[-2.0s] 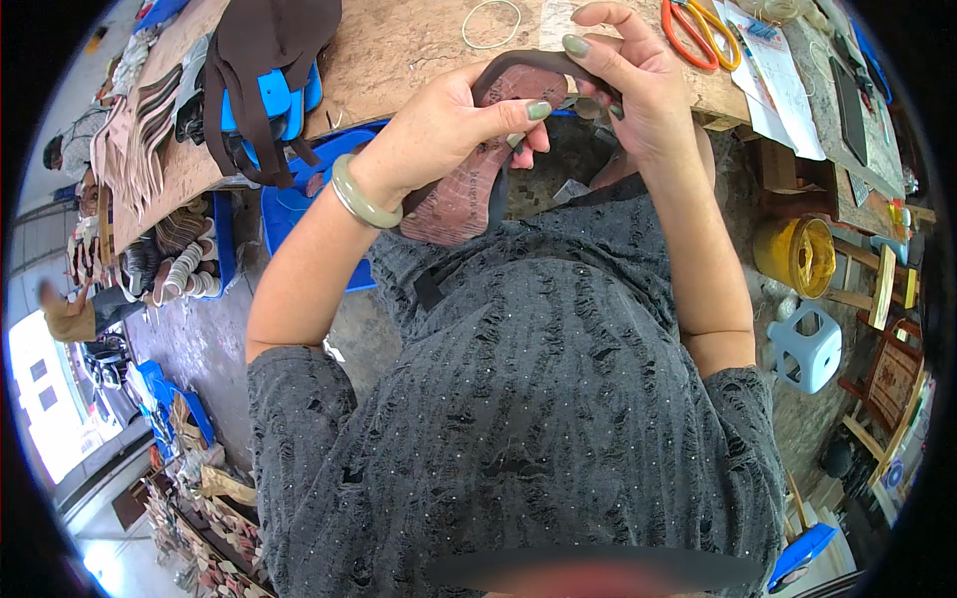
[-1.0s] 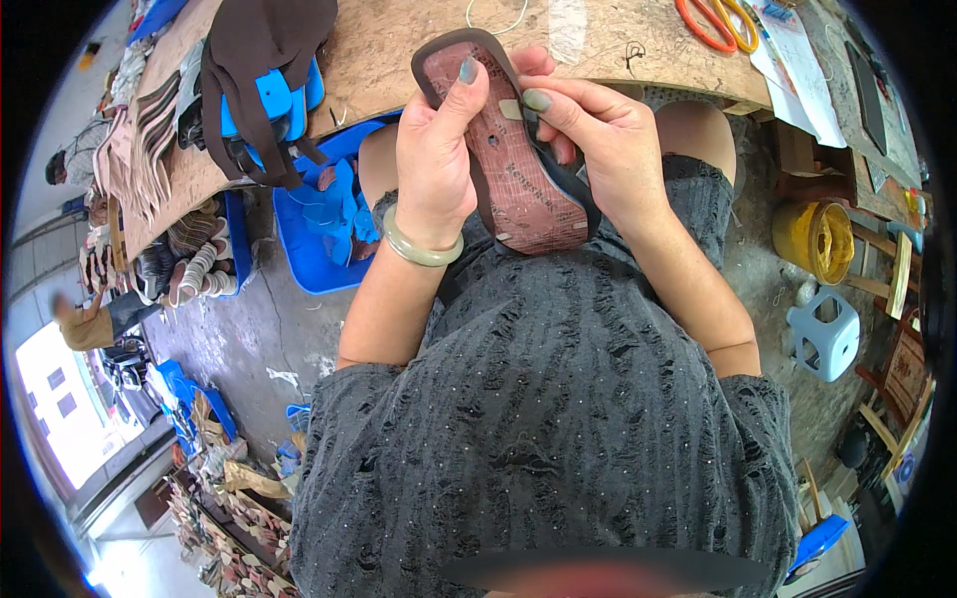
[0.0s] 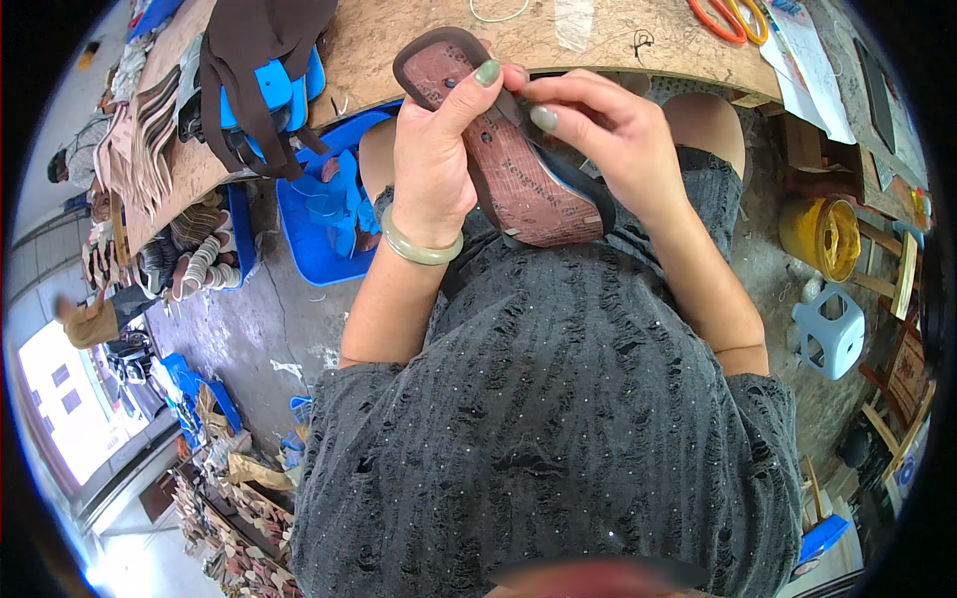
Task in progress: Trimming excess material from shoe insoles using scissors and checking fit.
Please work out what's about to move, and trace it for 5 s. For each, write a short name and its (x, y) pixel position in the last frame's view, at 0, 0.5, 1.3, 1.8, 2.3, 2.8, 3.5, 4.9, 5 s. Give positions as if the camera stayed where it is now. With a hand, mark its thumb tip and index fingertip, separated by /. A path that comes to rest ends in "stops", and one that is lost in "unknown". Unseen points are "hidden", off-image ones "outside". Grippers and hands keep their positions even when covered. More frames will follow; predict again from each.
brown-edged insole with blue heel: (502, 145) (502, 144) (459, 103) (431, 126) (488, 177) (502, 195) (467, 151) (506, 176) (506, 177)
orange and yellow scissors: (727, 16) (727, 16) outside (766, 18) (624, 243) (622, 246) (722, 12) stops
left hand: (488, 75)/(499, 61) (481, 75)/(494, 63) (448, 47)/(455, 35) (452, 90)/(429, 80) (533, 163)/(488, 167) (551, 185)/(510, 182) (421, 104)/(452, 90) (463, 129)/(498, 107) (466, 129)/(501, 105)
right hand: (542, 115)/(527, 97) (544, 125)/(535, 104) (733, 19)/outside (761, 37)/outside (615, 355)/(600, 199) (607, 324)/(600, 220) (543, 134)/(542, 93) (527, 131)/(521, 136) (527, 130)/(522, 136)

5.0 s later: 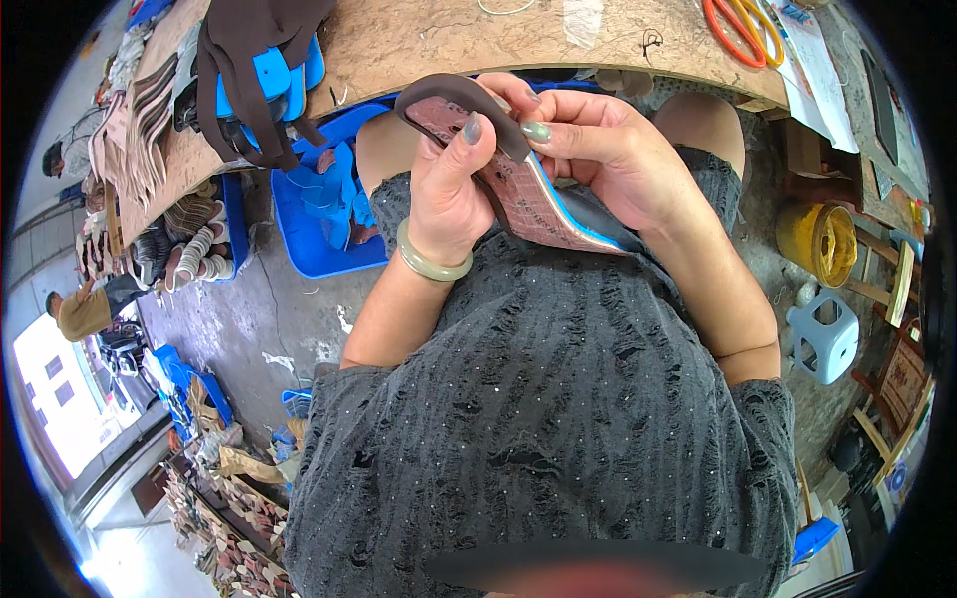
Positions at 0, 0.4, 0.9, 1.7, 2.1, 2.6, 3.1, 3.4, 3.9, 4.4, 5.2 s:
brown-edged insole with blue heel: (511, 172) (515, 167) (521, 162) (552, 117) (515, 96) (511, 93) (487, 85) (477, 80) (522, 114) (545, 130) (553, 131)
left hand: (473, 121)/(509, 98) (477, 118)/(511, 92) (493, 101)/(517, 91) (521, 95)/(537, 84) (522, 96)/(521, 68) (473, 67)/(512, 36) (525, 91)/(544, 68) (489, 75)/(527, 62) (493, 97)/(566, 105) (545, 119)/(583, 132) (521, 81)/(585, 100)
right hand: (535, 125)/(529, 131) (542, 125)/(531, 129) (556, 119)/(540, 121) (555, 76)/(560, 79) (609, 98)/(591, 82) (559, 109)/(542, 83) (553, 125)/(539, 89) (533, 157)/(529, 101) (584, 68)/(544, 94) (540, 87)/(525, 119) (558, 90)/(530, 107)

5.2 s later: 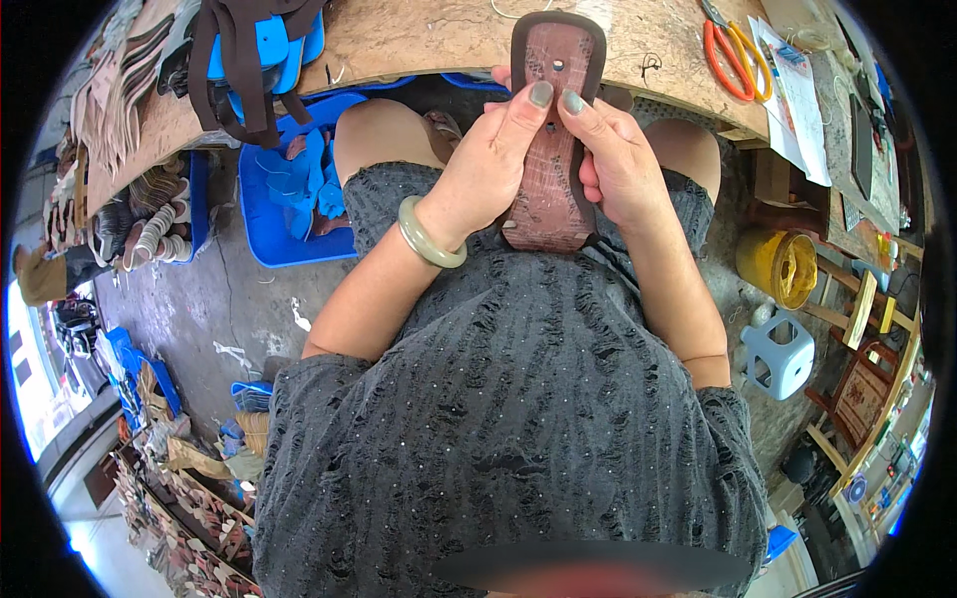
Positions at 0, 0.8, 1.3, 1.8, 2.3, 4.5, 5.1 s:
brown-edged insole with blue heel: (550, 135) (558, 106) (473, 110) (504, 61) (485, 99) (575, 117) hidden
left hand: (531, 82)/(583, 110) (573, 112)/(594, 124) (509, 118)/(537, 47) (529, 50)/(534, 39) (425, 7)/(497, 17) (511, 126)/(539, 109) (376, 83)/(342, 40)
right hand: (564, 97)/(527, 110) (655, 51)/(549, 25) (622, 52)/(603, 51) (639, 0)/outside (569, 88)/(531, 97) (637, 204)/(629, 110) unknown

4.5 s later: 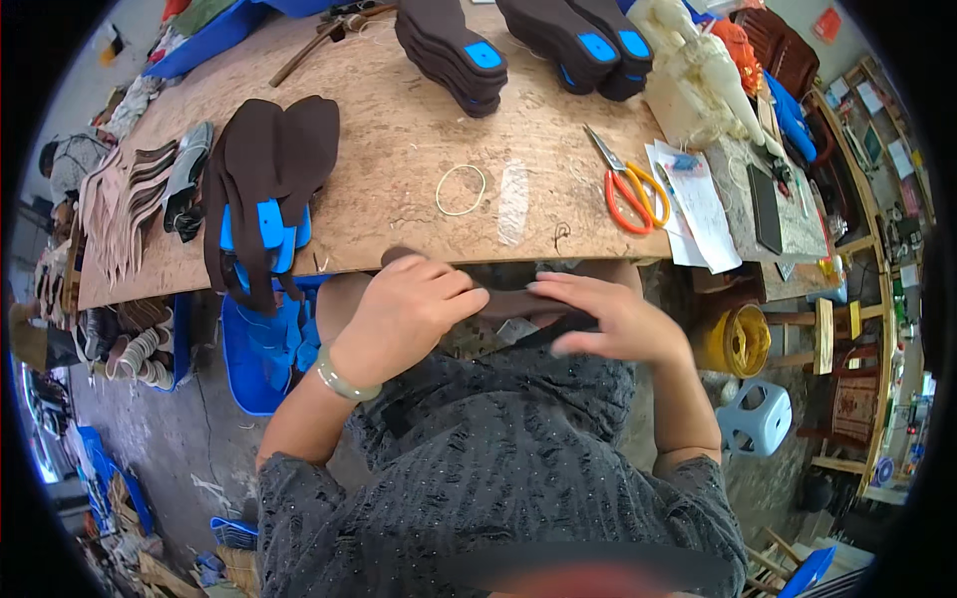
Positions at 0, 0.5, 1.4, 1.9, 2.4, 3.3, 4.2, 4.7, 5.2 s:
brown-edged insole with blue heel: (501, 302) (445, 11) (451, 28) hidden hidden hidden hidden hidden hidden
brown-edged insole with blue heel: (307, 157) (307, 157) (311, 162) (433, 223) (467, 224) (411, 251) (405, 271) (386, 275) (368, 280)
left hand: (456, 315)/(474, 300) (355, 281)/(330, 245) (263, 233)/(242, 216) (418, 211)/(430, 208) (397, 224)/(420, 211) (437, 258)/(445, 240) (428, 261)/(432, 249) (402, 263)/(408, 253) (389, 274)/(389, 254)
right hand: (558, 355)/(543, 283) (450, 36)/(477, 14) (346, 124)/(361, 108) (472, 129)/(470, 101) (480, 260)/(470, 217) (458, 291)/(455, 247) (456, 297)/(442, 283) (477, 302)/(467, 290) (467, 317)/(457, 306)

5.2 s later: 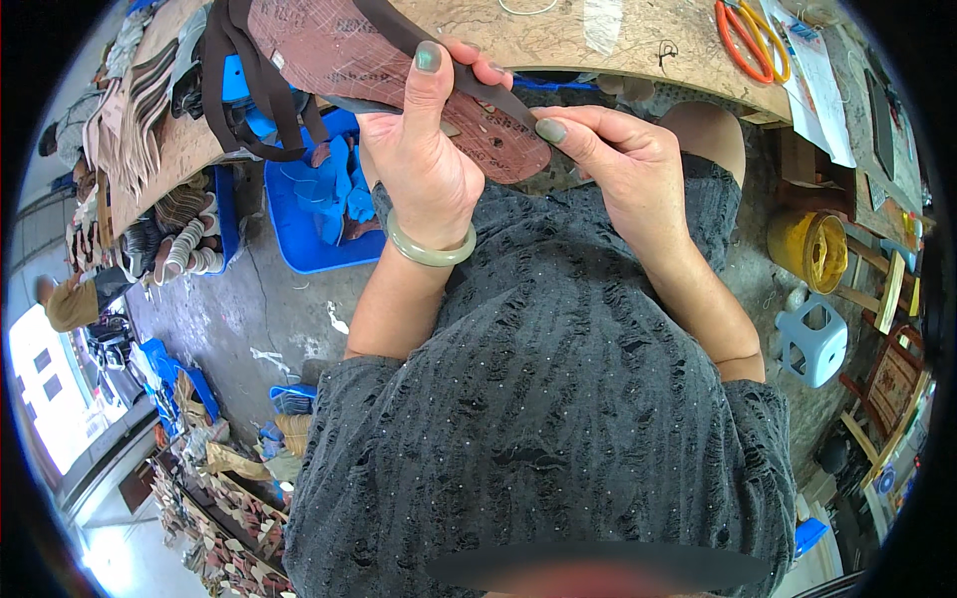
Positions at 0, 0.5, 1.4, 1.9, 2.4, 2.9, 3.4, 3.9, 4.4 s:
brown-edged insole with blue heel: (404, 78) (437, 74) (504, 93) (500, 127) (531, 133) (542, 128) (531, 128) (519, 138) (530, 121)
left hand: (432, 58)/(431, 37) (511, 72)/(506, 59) (554, 90)/(545, 75) (575, 104)/(573, 94) (583, 85)/(589, 85) (555, 56)/(583, 60) (510, 46)/(549, 42) (524, 68)/(541, 58) (551, 72)/(552, 56)
right hand: (550, 127)/(535, 115) (537, 121)/(538, 118) (576, 21)/(557, 13) (632, 6)/outside (610, 22)/(616, 12) (598, 11)/outside (570, 74)/(554, 57) (545, 95)/(532, 86) (647, 46)/(637, 23)

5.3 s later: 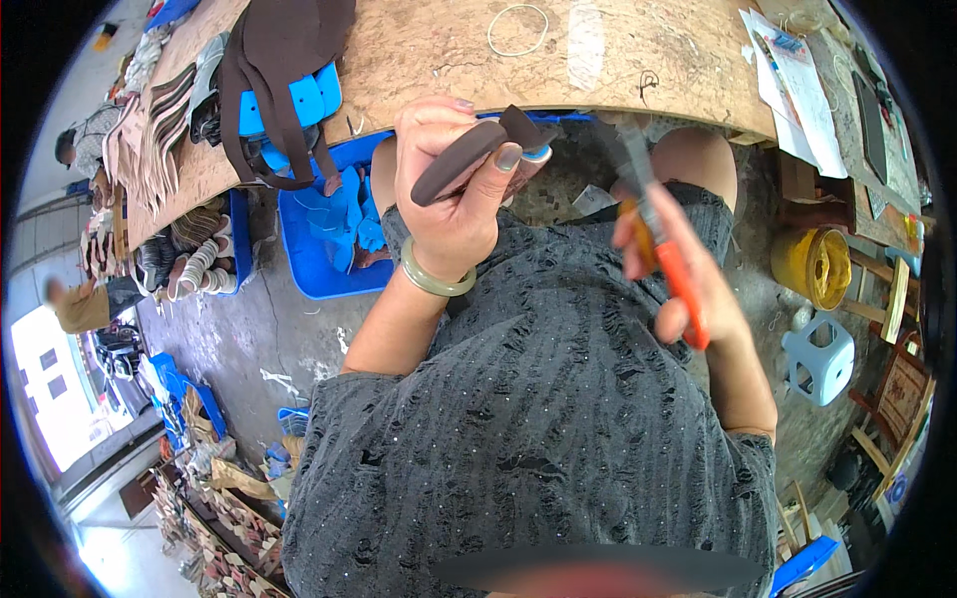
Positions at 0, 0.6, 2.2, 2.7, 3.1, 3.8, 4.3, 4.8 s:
brown-edged insole with blue heel: (481, 157) (526, 218) (513, 200) (525, 193) (527, 188) (511, 184) (512, 191) (504, 182)
orange and yellow scissors: (658, 239) (628, 277) (733, 86) stops
left hand: (526, 151)/(491, 134) (560, 211)/(541, 194) (489, 163)/(526, 159) (512, 137)/(531, 124) (512, 130)/(548, 122) (495, 126)/(538, 133) (481, 126)/(516, 136) (459, 116)/(497, 124)
right hand: (658, 343)/(643, 175) (600, 350)/(600, 238) (546, 169)/(539, 166) (542, 167)/(546, 154) (566, 184)/(553, 167) (541, 222)/(531, 172) (558, 225)/(561, 192) (542, 265)/(535, 207)

